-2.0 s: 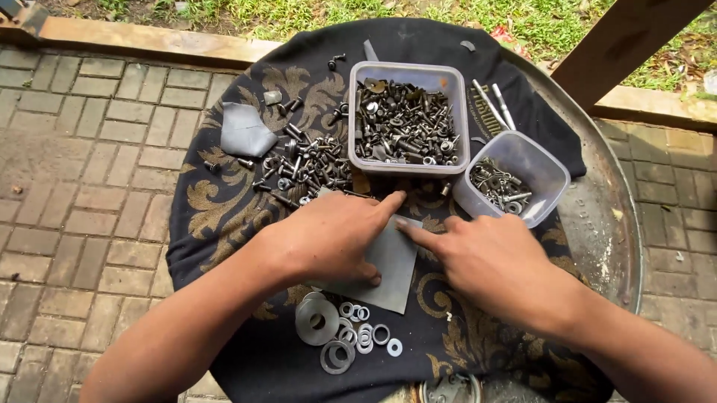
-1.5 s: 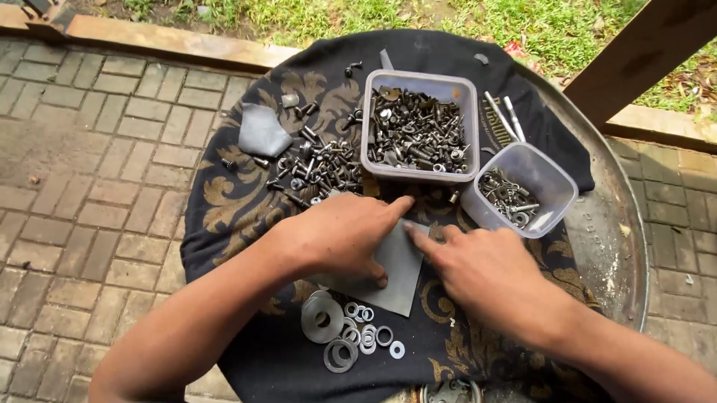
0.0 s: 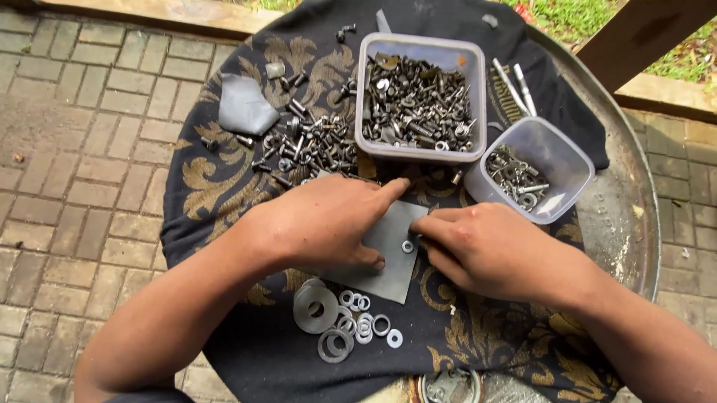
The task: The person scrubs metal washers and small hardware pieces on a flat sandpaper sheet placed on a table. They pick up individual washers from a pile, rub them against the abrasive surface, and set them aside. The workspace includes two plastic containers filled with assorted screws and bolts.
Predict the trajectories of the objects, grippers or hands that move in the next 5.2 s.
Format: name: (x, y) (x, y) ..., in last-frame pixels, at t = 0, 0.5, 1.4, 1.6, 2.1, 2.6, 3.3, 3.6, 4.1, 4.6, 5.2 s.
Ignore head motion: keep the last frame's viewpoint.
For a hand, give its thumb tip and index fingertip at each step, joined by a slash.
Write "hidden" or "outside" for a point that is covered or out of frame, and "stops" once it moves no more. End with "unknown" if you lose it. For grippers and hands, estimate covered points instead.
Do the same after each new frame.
small silver washer: (408, 246) (401, 283) (399, 321) stops
left hand: (376, 265)/(405, 177) (365, 263)/(399, 187) (362, 257)/(400, 188) (363, 260)/(402, 184) (367, 262)/(401, 186) stops
right hand: (425, 252)/(423, 239) (427, 280)/(413, 270) (427, 343)/(419, 324) (431, 340)/(432, 327) (424, 342)/(426, 330) (519, 166)/(520, 164) (522, 187)/(506, 164) (525, 183)/(517, 184) (504, 208)/(524, 210) (503, 212)/(536, 215) (501, 218)/(540, 227)

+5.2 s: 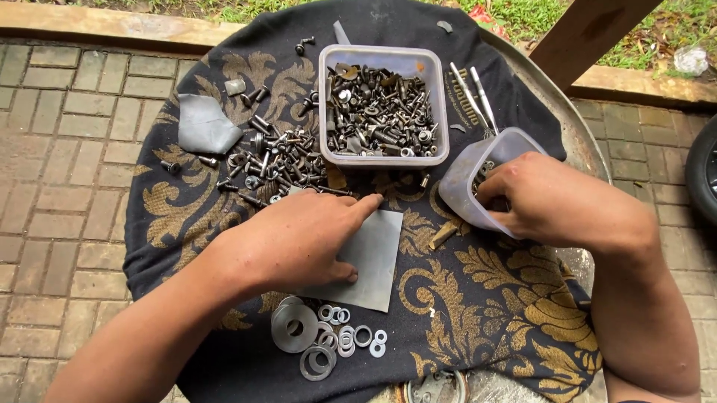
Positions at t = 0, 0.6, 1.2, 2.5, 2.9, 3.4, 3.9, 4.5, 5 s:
dark tarnished washer: hidden hidden (445, 212) (381, 253) (393, 254) (408, 254) (381, 252) hidden hidden
left hand: (346, 276)/(377, 193) (347, 279)/(370, 209) (347, 279)/(369, 212) (342, 276)/(358, 226) (342, 278)/(362, 219) (343, 277)/(366, 217) (343, 276)/(360, 224) (372, 256)/(394, 214) unknown
right hand: (470, 220)/(507, 225) (474, 189)/(481, 180) (452, 214)/(447, 194) (389, 268)/(379, 246) (419, 295)/(427, 286) (415, 264)/(388, 243) (411, 262)/(381, 254) (403, 279)/(381, 260) (402, 264)/(394, 258)

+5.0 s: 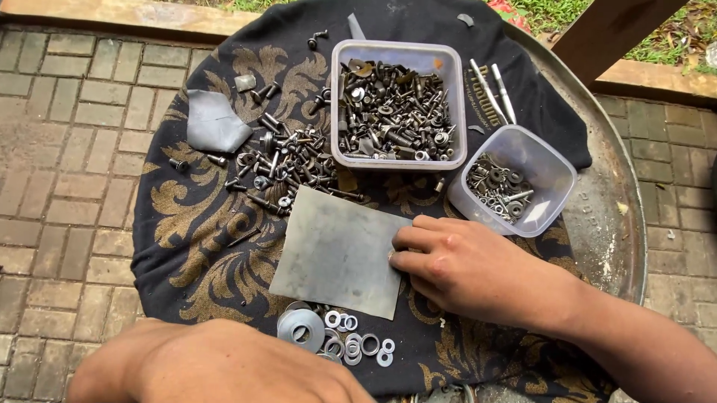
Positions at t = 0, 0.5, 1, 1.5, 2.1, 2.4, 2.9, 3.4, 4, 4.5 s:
right hand: (410, 274)/(402, 267) (410, 274)/(406, 268) (402, 279)/(398, 267) (398, 277)/(402, 272) (389, 294)/(396, 289) (392, 292)/(393, 288) (386, 298)/(393, 293) (401, 271)/(405, 272) (400, 292)/(391, 288) (396, 271)/(396, 267)

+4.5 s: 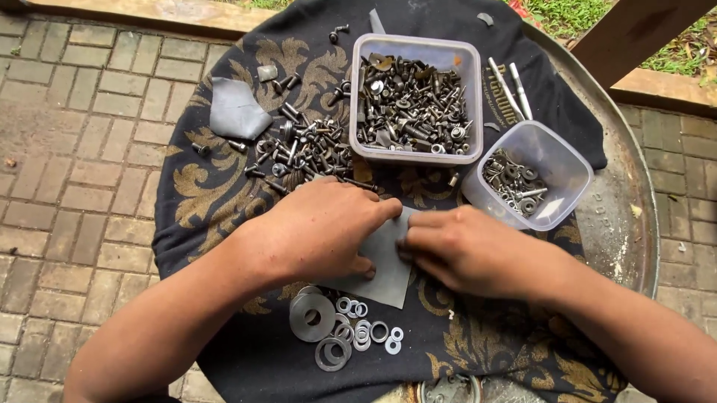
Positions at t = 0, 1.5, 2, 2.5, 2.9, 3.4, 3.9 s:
left hand: (365, 273)/(378, 226) (365, 272)/(384, 220) (367, 276)/(373, 214) stops
right hand: (411, 258)/(411, 254) (410, 260)/(409, 259) (395, 289)/(398, 284) (404, 226)/(419, 230) (403, 277)/(402, 275) (415, 230)/(414, 229) (398, 286)/(392, 286)

